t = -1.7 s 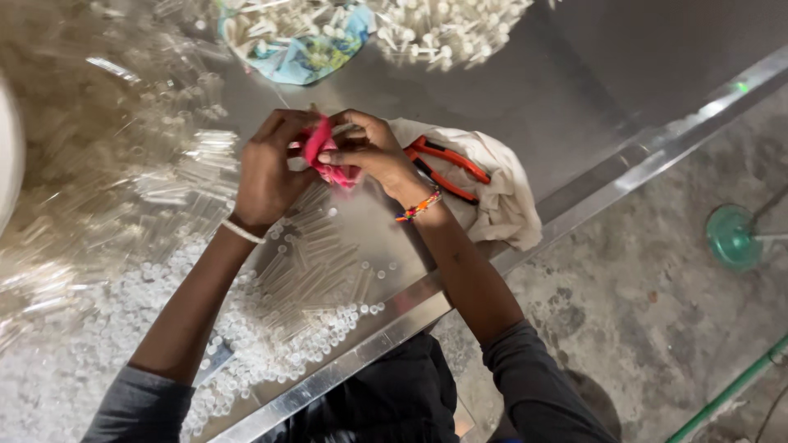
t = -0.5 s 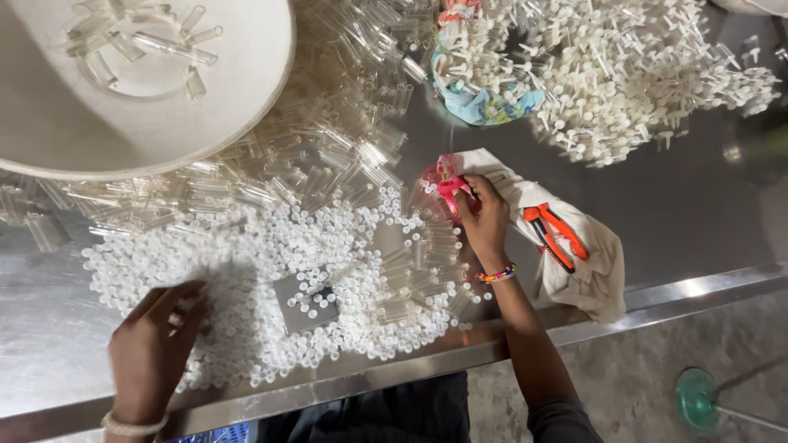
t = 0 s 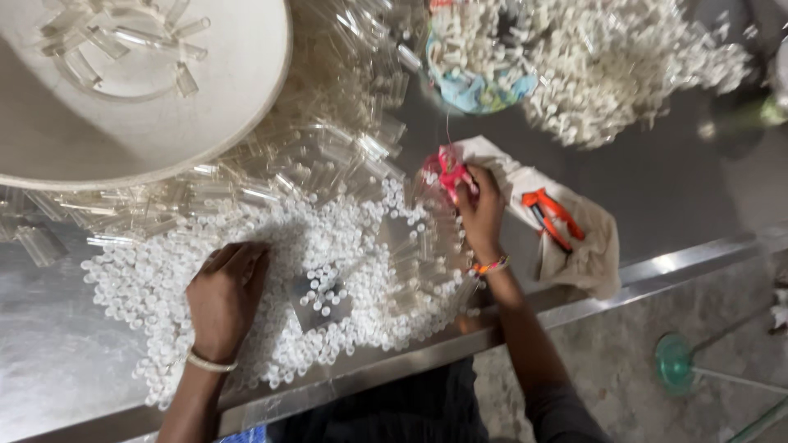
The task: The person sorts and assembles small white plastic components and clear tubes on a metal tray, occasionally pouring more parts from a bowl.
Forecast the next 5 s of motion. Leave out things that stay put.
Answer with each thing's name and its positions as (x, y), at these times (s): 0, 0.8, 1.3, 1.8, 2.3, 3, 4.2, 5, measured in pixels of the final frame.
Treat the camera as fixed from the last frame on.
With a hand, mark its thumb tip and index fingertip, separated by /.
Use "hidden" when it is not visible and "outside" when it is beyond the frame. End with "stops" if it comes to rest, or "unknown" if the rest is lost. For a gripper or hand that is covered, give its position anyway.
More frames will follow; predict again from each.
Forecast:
left hand: (264, 257)/(263, 248) (261, 257)/(263, 240) (260, 255)/(260, 235) stops
right hand: (459, 183)/(463, 169) (357, 239)/(353, 219) (359, 241)/(355, 223) stops

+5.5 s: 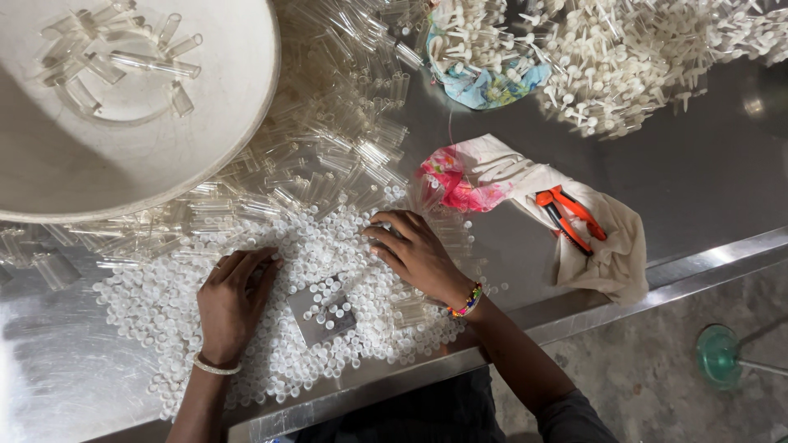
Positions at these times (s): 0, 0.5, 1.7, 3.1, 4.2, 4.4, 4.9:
left hand: (275, 267)/(271, 251) (277, 268)/(272, 251) (276, 277)/(271, 260) (275, 276)/(270, 259) (274, 278)/(271, 265) (283, 281)/(283, 270) (358, 299)/(362, 282)
right hand: (373, 253)/(366, 233) (373, 254)/(367, 234) (372, 256)/(368, 239) (373, 257)/(366, 238) (371, 252)/(365, 235) (364, 246)/(358, 231) (344, 241)/(331, 227)

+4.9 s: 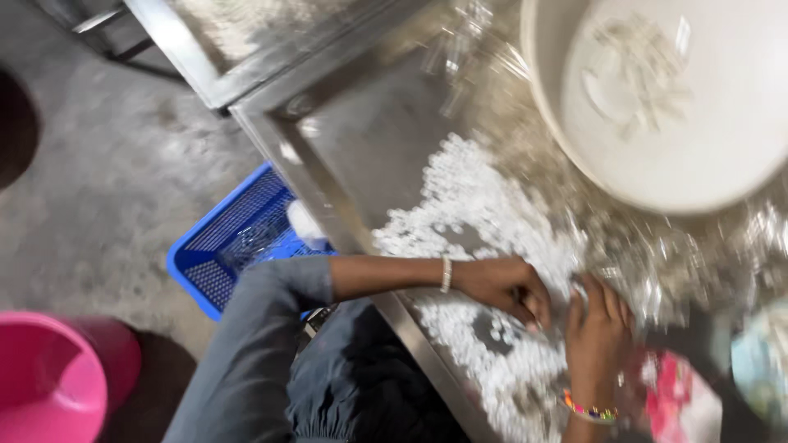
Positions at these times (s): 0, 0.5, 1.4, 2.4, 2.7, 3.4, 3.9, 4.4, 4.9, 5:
left hand: (529, 326)/(544, 323) (522, 336)/(530, 325) (511, 310)/(517, 299) (496, 230)/(505, 222) (508, 218)/(523, 209) (504, 219)/(514, 211) (500, 215)/(514, 209) (500, 215)/(512, 210) (504, 217)/(518, 212) (505, 216)/(520, 211)
right hand: (573, 290)/(581, 273) (552, 312)/(556, 289) (507, 311)/(516, 308) (477, 267)/(480, 265) (479, 265)/(486, 265) (477, 261)/(484, 260) (477, 258)/(483, 256) (477, 255)/(484, 254) stops

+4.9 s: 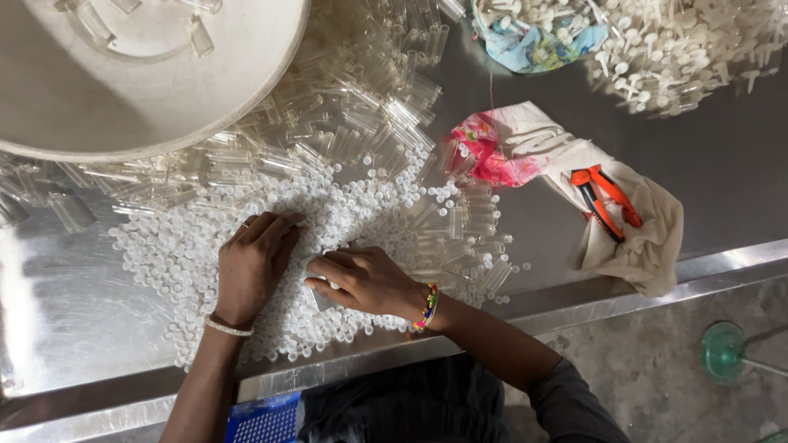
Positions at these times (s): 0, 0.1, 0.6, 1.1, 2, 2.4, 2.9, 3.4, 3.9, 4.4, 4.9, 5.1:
right hand: (310, 286)/(317, 274) (309, 287)/(317, 274) (311, 292)/(318, 277) (309, 291)/(318, 278) (310, 292)/(317, 278) (311, 292)/(317, 278) (312, 294)/(319, 278) (318, 296)/(323, 280) stops

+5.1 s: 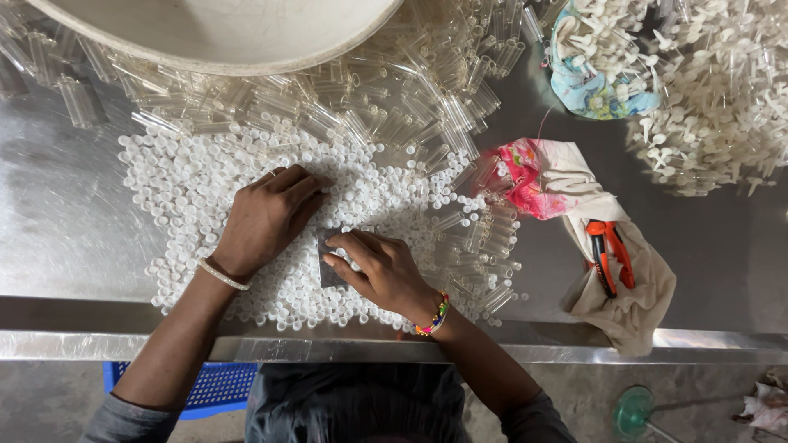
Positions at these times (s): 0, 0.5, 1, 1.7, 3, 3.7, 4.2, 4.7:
left hand: (322, 202)/(323, 186) (322, 201)/(322, 186) (323, 202)/(323, 188) (328, 204)/(324, 192) (394, 280)/(405, 261) (361, 277)/(361, 256) (325, 248)/(354, 216) (316, 239)/(345, 199)
right hand: (327, 261)/(333, 246) (329, 258)/(334, 245) (338, 254)/(339, 244) (339, 266)/(341, 254) (434, 201)/(428, 186) (367, 273)/(367, 261) (347, 254)/(348, 254) (337, 257)/(344, 247)

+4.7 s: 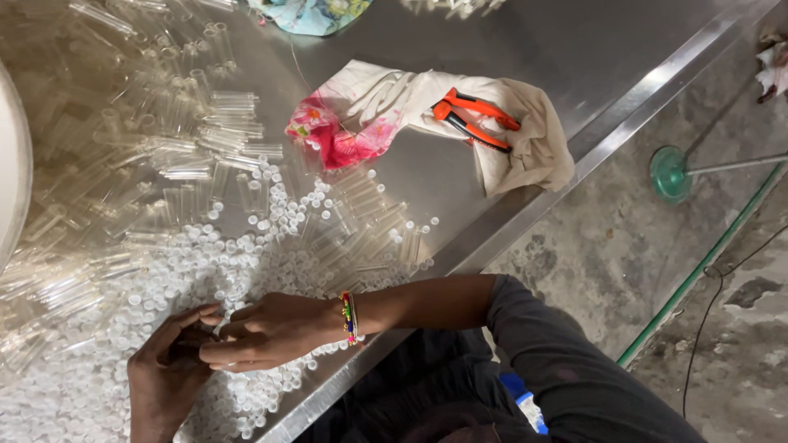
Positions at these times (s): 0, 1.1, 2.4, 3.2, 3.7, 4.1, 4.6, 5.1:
left hand: (221, 354)/(209, 307) (218, 356)/(203, 306) (214, 355)/(199, 306) (199, 327)/(182, 304) (196, 324)/(181, 305) (194, 319)/(179, 300) (181, 318)/(167, 301) (169, 327)/(155, 317)
right hand: (224, 369)/(218, 359) (222, 377)/(203, 365) (223, 380)/(202, 365) (222, 378)/(209, 363) (223, 374)/(208, 357) (227, 371)/(216, 356) (226, 370)/(220, 354) (228, 383)/(210, 365)

